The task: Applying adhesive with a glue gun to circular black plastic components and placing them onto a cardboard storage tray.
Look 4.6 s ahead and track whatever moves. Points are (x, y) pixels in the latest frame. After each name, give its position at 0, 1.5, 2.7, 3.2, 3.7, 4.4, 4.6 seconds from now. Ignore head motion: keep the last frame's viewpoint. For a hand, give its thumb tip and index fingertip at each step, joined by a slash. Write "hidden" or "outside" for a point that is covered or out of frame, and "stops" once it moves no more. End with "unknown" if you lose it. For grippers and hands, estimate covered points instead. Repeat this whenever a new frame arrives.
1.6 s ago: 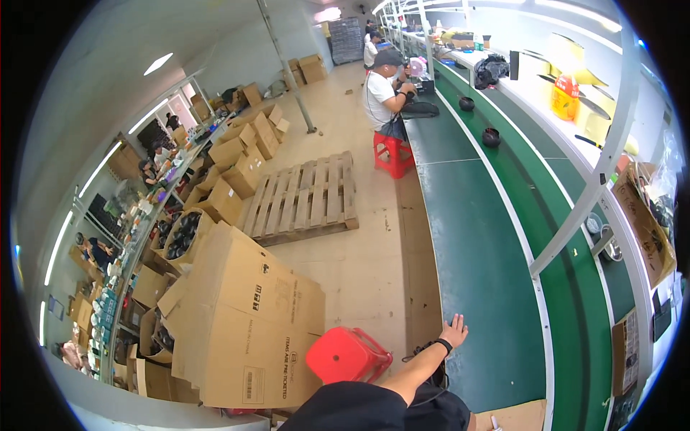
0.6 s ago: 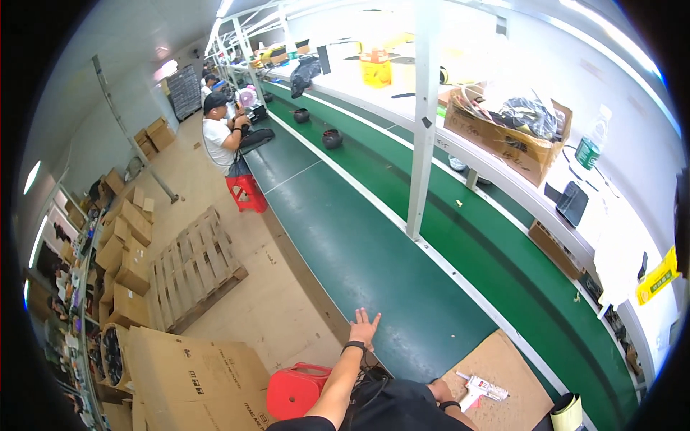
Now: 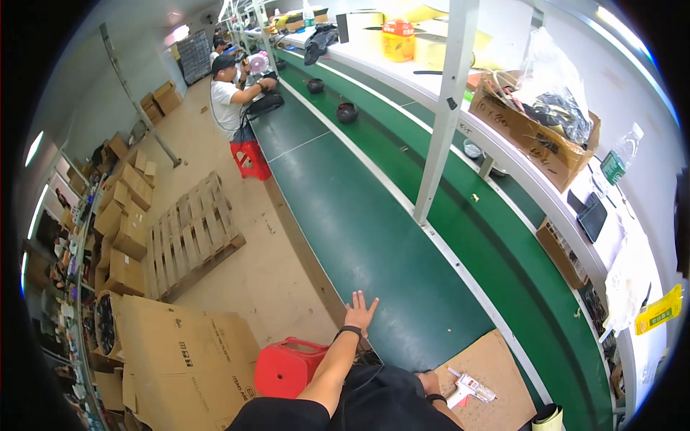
round black plastic component with red wire: (346, 113) (346, 113) (346, 113) (366, 121) (383, 157) (429, 294) (413, 292)
left hand: (363, 337)/(376, 296) (361, 338)/(374, 298) (344, 164)/(345, 163) (365, 152)/(370, 145) (365, 174)/(362, 170) (382, 283)/(380, 280) (387, 280)/(394, 273)
right hand: (416, 376)/(420, 379) (416, 379)/(413, 386) (425, 394)/(415, 396) (406, 403)/(405, 405) (385, 410)/(381, 404) (439, 402)/(464, 409) (448, 395)/(470, 397)

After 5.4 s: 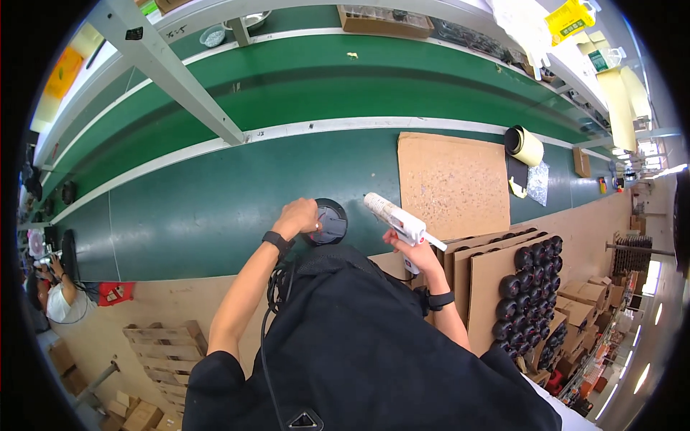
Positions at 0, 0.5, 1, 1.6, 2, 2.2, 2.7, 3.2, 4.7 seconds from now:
white hot glue gun: (398, 221) (346, 246) (334, 245) (341, 244) (340, 242) (340, 243) (344, 244) (344, 241) (344, 253)
left hand: (320, 226)/(311, 221) (326, 200)/(325, 198) (325, 202)/(324, 200) (309, 213)/(311, 209) (307, 223)/(309, 218) (306, 220)/(307, 208) (310, 244)/(311, 236) (312, 243)/(311, 238) (304, 238)/(304, 235)
right hand: (394, 243)/(388, 233) (364, 270)/(367, 253) (350, 269)/(359, 256) (352, 267)/(363, 257) (352, 265)/(363, 256) (354, 268)/(364, 258) (358, 270)/(367, 260) (359, 265)/(367, 256) (369, 274)/(376, 263)

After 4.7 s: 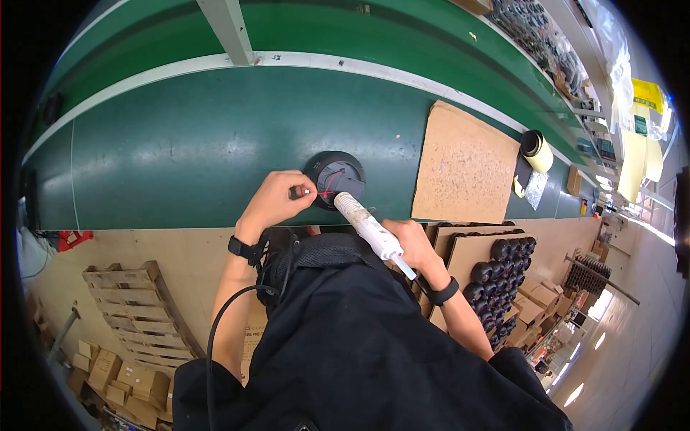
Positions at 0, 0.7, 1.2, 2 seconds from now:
white hot glue gun: (369, 227) (373, 215) (442, 203) (466, 182)
left hand: (313, 196)/(313, 192) (307, 207)/(308, 202) (279, 192)/(275, 173) unknown
right hand: (380, 249)/(388, 237) (386, 237)/(386, 228) (427, 224)/(427, 215) (343, 221)/(355, 169)

